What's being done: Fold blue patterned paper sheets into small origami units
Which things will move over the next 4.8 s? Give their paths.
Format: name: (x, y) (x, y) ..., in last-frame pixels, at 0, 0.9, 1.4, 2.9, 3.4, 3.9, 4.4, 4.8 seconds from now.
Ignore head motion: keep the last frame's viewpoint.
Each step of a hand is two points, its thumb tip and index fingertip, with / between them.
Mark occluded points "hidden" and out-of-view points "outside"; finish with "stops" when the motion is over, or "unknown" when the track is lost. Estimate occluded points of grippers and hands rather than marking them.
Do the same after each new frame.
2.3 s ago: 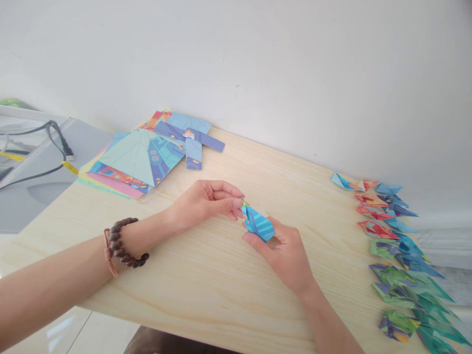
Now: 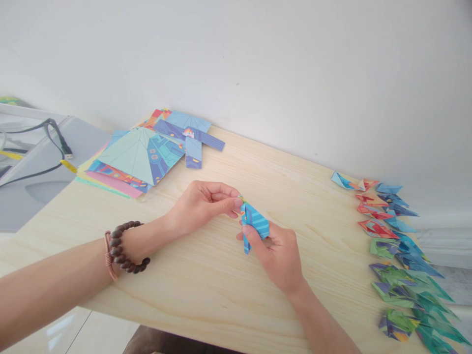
small blue patterned origami piece: (254, 221) (258, 228) (259, 226) (260, 233) (260, 233) (261, 226) (255, 203) (245, 212)
left hand: (244, 204)/(240, 204) (238, 211)/(244, 203) (240, 208)/(242, 204) (236, 216)/(241, 212) (235, 211)/(244, 208) (234, 213)/(246, 205) (230, 202)/(239, 197) (238, 218)/(246, 206)
right hand: (246, 230)/(241, 232) (253, 230)/(248, 247) (253, 227)/(249, 247) (254, 232)/(243, 248) (254, 232)/(242, 248) (261, 223)/(246, 236) (270, 213)/(262, 216) (258, 223)/(260, 212)

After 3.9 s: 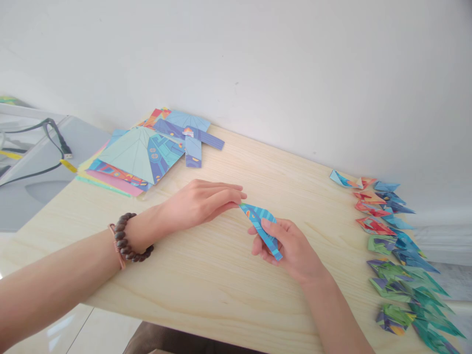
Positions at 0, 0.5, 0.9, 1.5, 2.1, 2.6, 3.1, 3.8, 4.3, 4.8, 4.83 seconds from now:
small blue patterned origami piece: (260, 223) (255, 201) (245, 210) (241, 218) (238, 219) (237, 219) (237, 217) (234, 213) (236, 216) stops
left hand: (234, 210)/(246, 203) (230, 200)/(238, 195) (238, 215)/(245, 204) (244, 226)/(244, 217) (245, 230)/(245, 215) (244, 228)/(251, 219) (246, 228)/(244, 216) (247, 223)/(248, 217) (240, 224)/(249, 220) stops
right hand: (261, 220)/(246, 234) (269, 211)/(262, 213) (258, 221)/(260, 210) (265, 227)/(274, 221) (264, 224)/(265, 218) (263, 224)/(266, 217) (261, 227)/(265, 220) (265, 225)/(266, 220) (262, 225)/(262, 219) (263, 225)/(259, 224) (263, 225)/(259, 224)

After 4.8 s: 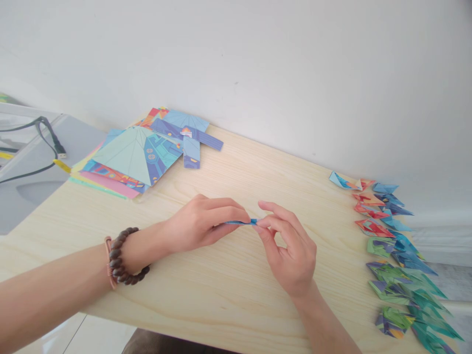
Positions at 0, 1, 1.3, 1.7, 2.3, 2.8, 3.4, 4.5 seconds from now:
small blue patterned origami piece: (235, 222) (231, 217) (232, 224) (224, 228) (221, 229) (226, 223) stops
left hand: (238, 225)/(249, 224) (245, 227)/(248, 224) (243, 231)/(248, 226) (247, 230)/(244, 238) (242, 236)/(239, 242) (243, 233)/(246, 236) (244, 230)/(245, 235) (240, 228)/(241, 231)
right hand: (262, 228)/(258, 228) (259, 231)/(260, 227) (261, 233)/(258, 231) (255, 235)/(253, 233) (250, 251)/(241, 244) (257, 234)/(254, 238) (251, 232)/(249, 241) (250, 235)/(248, 235)

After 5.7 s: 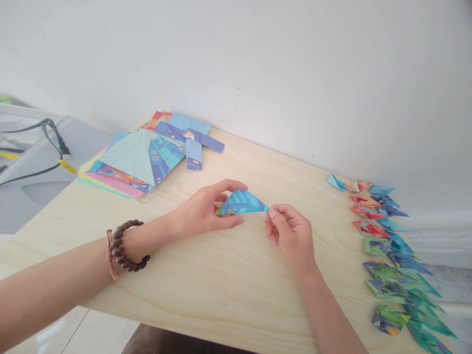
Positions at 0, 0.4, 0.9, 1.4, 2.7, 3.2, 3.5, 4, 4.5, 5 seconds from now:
small blue patterned origami piece: (242, 204) (243, 203) (240, 211) (247, 217) (250, 221) (257, 212) (257, 213) (254, 225) (254, 220) (255, 218)
left hand: (242, 216)/(246, 190) (243, 212)/(244, 192) (246, 217)/(241, 207) (243, 222)/(251, 204) (243, 217)/(253, 209) (246, 212)/(267, 204) (255, 213)/(270, 205) (245, 224)/(266, 215) (248, 217)/(265, 210) (250, 213)/(265, 207)
right hand: (270, 210)/(267, 217) (258, 223)/(259, 205) (252, 232)/(243, 218) (249, 224)/(250, 211) (261, 224)/(256, 219) (267, 217)/(261, 211) (269, 218)/(264, 214) (271, 231)/(263, 225) (269, 226)/(259, 219) (269, 223)/(259, 215)

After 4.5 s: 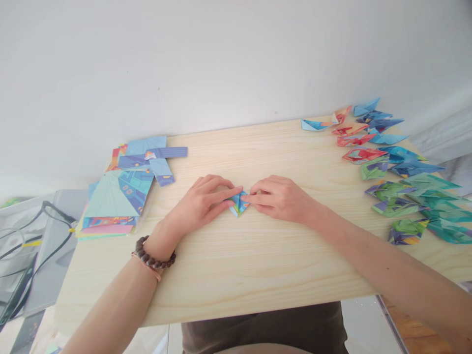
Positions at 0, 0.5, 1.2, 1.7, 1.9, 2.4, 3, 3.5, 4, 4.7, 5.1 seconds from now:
left hand: (231, 204)/(244, 191) (231, 200)/(244, 187) (230, 200)/(241, 187) (226, 197)/(239, 186) (227, 196)/(238, 186) (228, 197)/(231, 194) (225, 194)/(232, 194) (238, 204)/(230, 195) (242, 208)/(230, 195) stops
right hand: (255, 203)/(244, 200) (254, 200)/(242, 197) (249, 200)/(244, 197) (247, 198)/(245, 197) (248, 198)/(247, 199) (248, 198)/(240, 189) (249, 199)/(240, 192) (248, 198)/(240, 193) (249, 198)/(238, 191) (251, 198)/(237, 197) (251, 199)/(241, 195)

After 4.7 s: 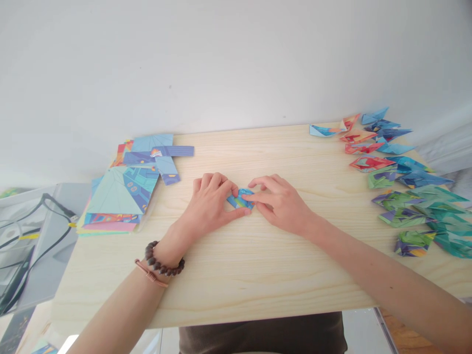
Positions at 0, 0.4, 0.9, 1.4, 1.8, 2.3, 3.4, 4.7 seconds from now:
small blue patterned origami piece: (242, 200) (241, 200) (242, 198) (244, 199) (245, 201) (249, 199) (247, 212) (248, 194)
left hand: (250, 212)/(236, 196) (250, 213)/(236, 196) (250, 207)/(236, 196) (250, 207)/(236, 196) (237, 202)/(236, 196) (240, 197)/(243, 187) (247, 199)/(246, 204) (252, 204)/(249, 190)
right hand: (257, 201)/(243, 199) (257, 201)/(247, 197) (260, 195)/(253, 198) (259, 193)/(252, 192) (261, 194)/(251, 195) (256, 199)/(255, 190) (256, 204)/(256, 212) (260, 190)/(262, 205)

